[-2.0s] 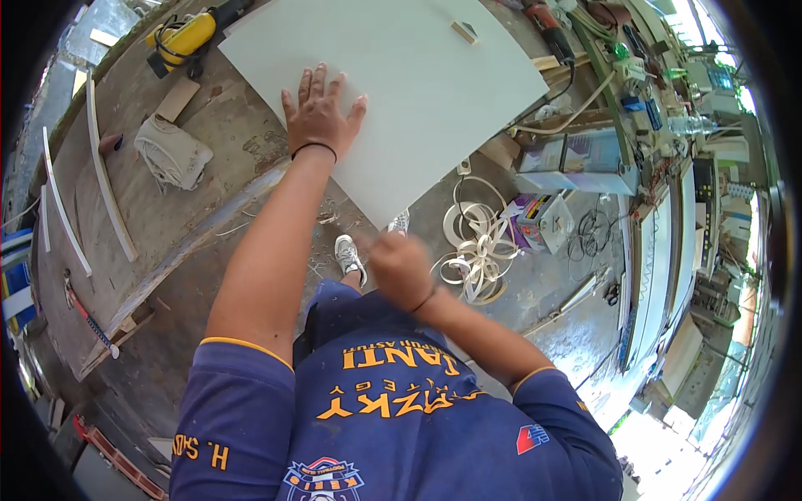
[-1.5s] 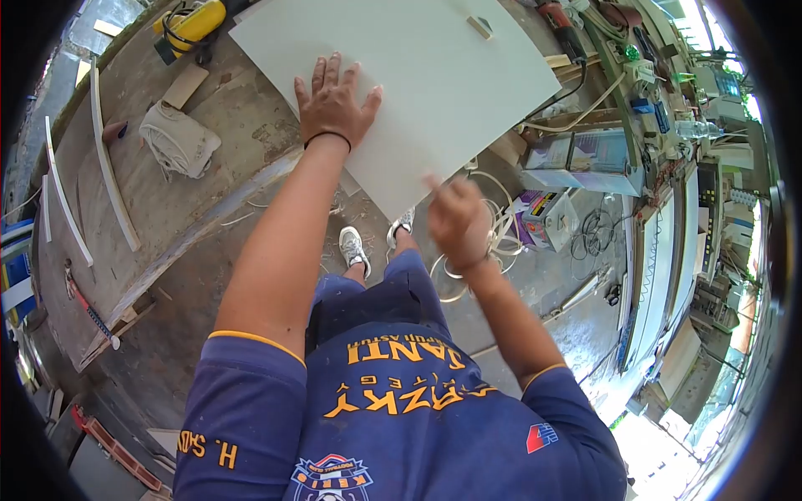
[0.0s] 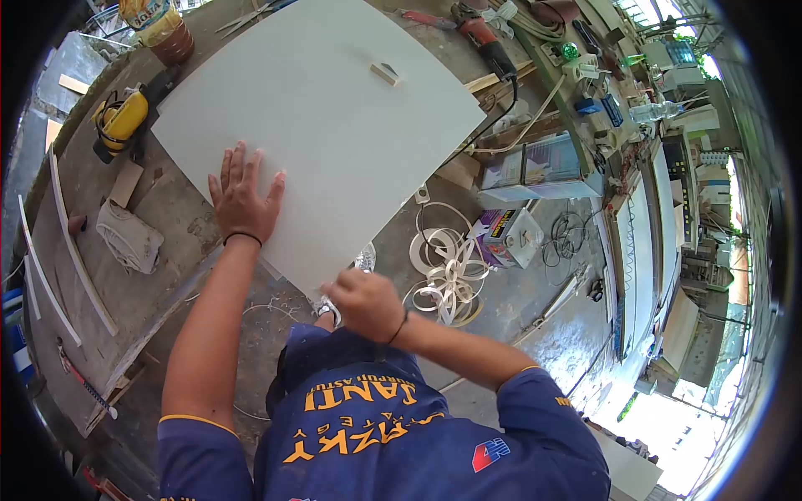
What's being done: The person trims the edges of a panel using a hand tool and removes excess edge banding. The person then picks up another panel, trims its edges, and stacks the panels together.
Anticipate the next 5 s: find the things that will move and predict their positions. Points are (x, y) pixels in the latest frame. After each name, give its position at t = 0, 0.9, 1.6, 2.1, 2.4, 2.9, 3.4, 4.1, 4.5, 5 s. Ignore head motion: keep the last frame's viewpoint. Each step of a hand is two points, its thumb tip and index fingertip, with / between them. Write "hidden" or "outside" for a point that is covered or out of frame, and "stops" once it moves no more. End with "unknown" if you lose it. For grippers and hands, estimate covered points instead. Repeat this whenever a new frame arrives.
flat metal scraper blade: (326, 291) (429, 158) (421, 177) (409, 194) (289, 333) (396, 215) (428, 266) (483, 216) (490, 110) (409, 193)
left hand: (277, 175)/(257, 151) (277, 175)/(257, 151) (279, 174)/(257, 149) (280, 174)/(255, 150) (280, 174)/(256, 149) (280, 173)/(255, 150) (342, 249)/(338, 208) (445, 160)/(461, 135) (309, 281)/(316, 252) (289, 254)/(295, 223)
right hand: (359, 275)/(345, 265) (431, 185)/(418, 172) (420, 201)/(410, 182) (406, 221)/(394, 203) (317, 330)/(301, 319) (393, 229)/(391, 216) (424, 283)/(425, 267) (476, 221)/(479, 211) (491, 123)/(490, 112) (411, 208)/(405, 198)

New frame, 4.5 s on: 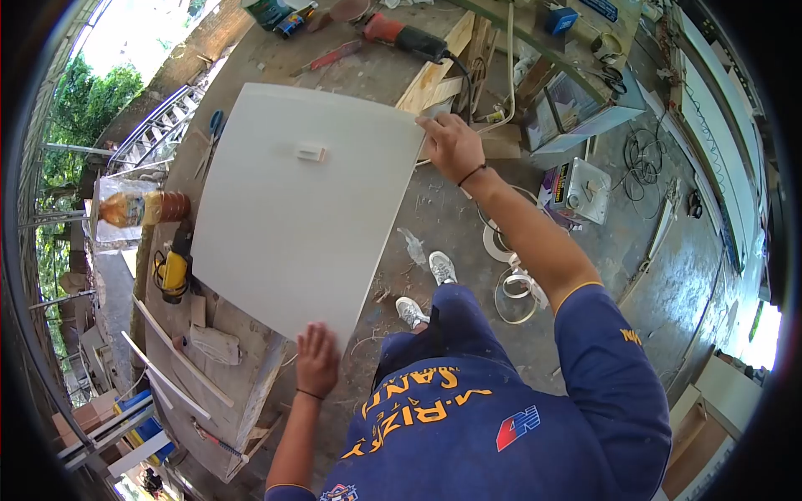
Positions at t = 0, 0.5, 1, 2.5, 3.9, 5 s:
large white panel: (307, 207) (307, 207) (307, 207) (294, 205) (290, 70) (295, 217)
small white edge trimmer block: (311, 153) (311, 153) (311, 153) (359, 54) hidden (357, 61)
flat metal scraper blade: (422, 121) (372, 260) (384, 341) hidden hidden hidden
left hand: (334, 348)/(332, 324) (310, 334)/(305, 311) (342, 357)/(338, 343) (333, 363)/(339, 358) (390, 253)/(398, 247) (276, 339)/(282, 337)
right hand: (433, 134)/(423, 123) (380, 272)/(370, 266) (394, 352)/(386, 345) (358, 66)/(357, 57) outside (364, 77)/(359, 66)

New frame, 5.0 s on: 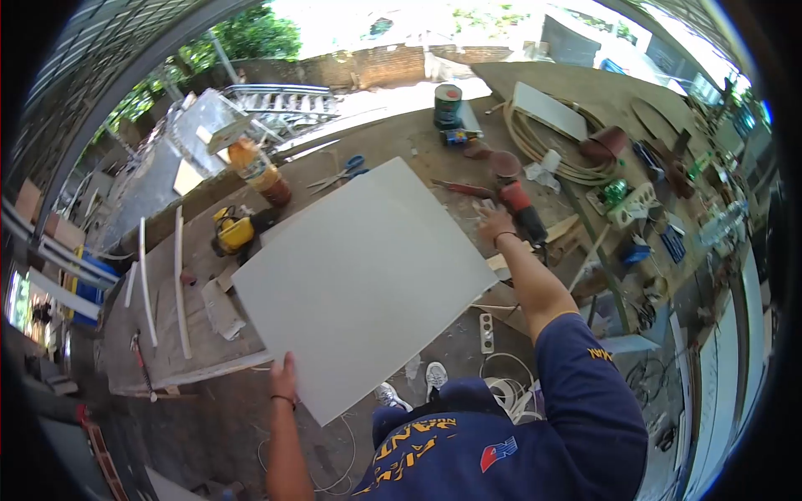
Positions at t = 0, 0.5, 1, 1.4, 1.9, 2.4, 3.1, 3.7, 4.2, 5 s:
large white panel: (363, 282) (364, 278) (375, 282) (382, 283) (381, 280) stops
small white edge trimmer block: (482, 207) (497, 219) (532, 286) (519, 288) (516, 280) (519, 282) (519, 274) (507, 292) (437, 347) (344, 405)
left hand: (288, 352)/(288, 353) (300, 340)/(295, 346) (303, 340)/(297, 348) (316, 331)/(289, 320) unknown
right hand: (479, 223)/(481, 211) (502, 224)/(501, 217) (538, 283)/(539, 275) (523, 284)/(520, 281) (525, 276)/(531, 270) (527, 277)/(534, 279) (529, 273)/(534, 276) (517, 289)/(522, 291) (449, 343)/(457, 344) (345, 407)/(358, 407)

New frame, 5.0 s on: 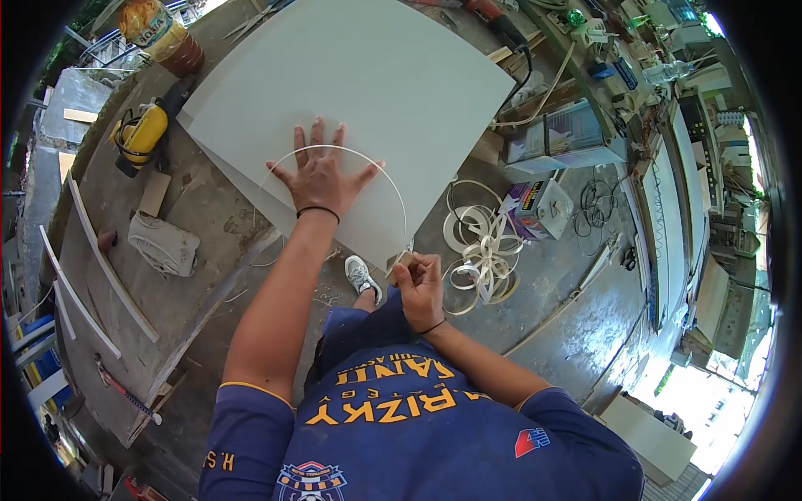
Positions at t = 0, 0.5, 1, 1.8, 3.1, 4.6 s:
small white edge trimmer block: (402, 264) (429, 294) (521, 107) (443, 10) stops
flat metal scraper blade: hidden hidden hidden hidden (545, 128) (510, 74)
thin white edge banding offcut: (357, 153) (315, 230) (283, 301) hidden hidden hidden
left hand: (379, 168)/(337, 126) (322, 175)/(283, 139) (234, 315)/(231, 306) (391, 274)/(383, 276) (503, 97)/(508, 86) unknown
right hand: (392, 272)/(406, 264) (428, 292)/(436, 278) (515, 108)/(524, 102) (447, 22)/(447, 17) (550, 128)/(546, 127) (525, 91)/(521, 91)

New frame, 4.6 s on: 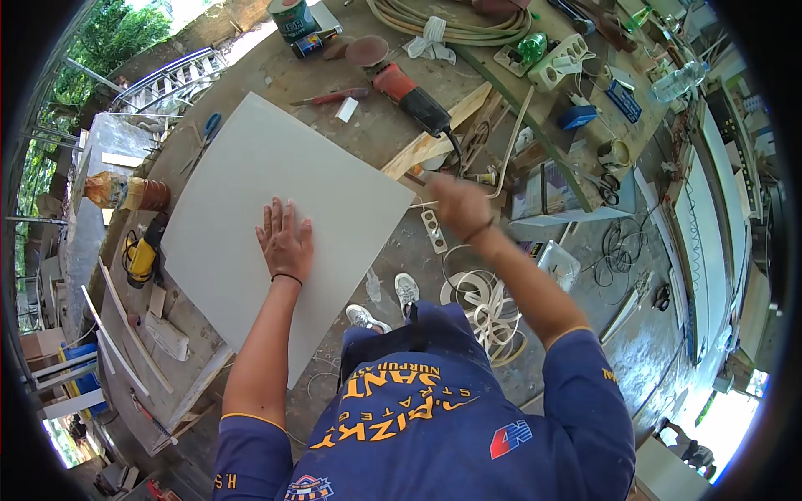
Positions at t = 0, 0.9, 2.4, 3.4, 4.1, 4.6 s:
flat metal scraper blade: (415, 179) (411, 213) (429, 177) (371, 249) (393, 225) (414, 184)
right hand: (435, 198)/(433, 197) (418, 219)/(413, 218) (431, 192)/(431, 192) (399, 241)/(398, 240) (410, 225)/(413, 222) (425, 198)/(430, 197)

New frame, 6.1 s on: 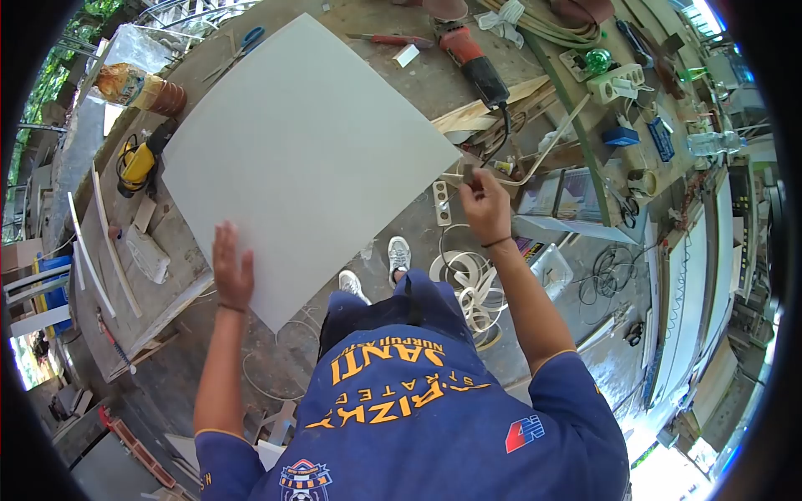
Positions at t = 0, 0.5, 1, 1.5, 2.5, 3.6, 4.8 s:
flat metal scraper blade: (469, 174) (369, 232) (451, 158) (382, 208) (332, 263) (271, 329) (304, 292)
left hand: (253, 253)/(237, 227) (254, 225)/(234, 201) stops
right hand: (464, 186)/(467, 175) (372, 246)/(364, 233) (452, 171)/(450, 155) (386, 234)/(377, 219) (341, 274)/(329, 262) (293, 332)/(275, 319) (304, 316)/(292, 300)

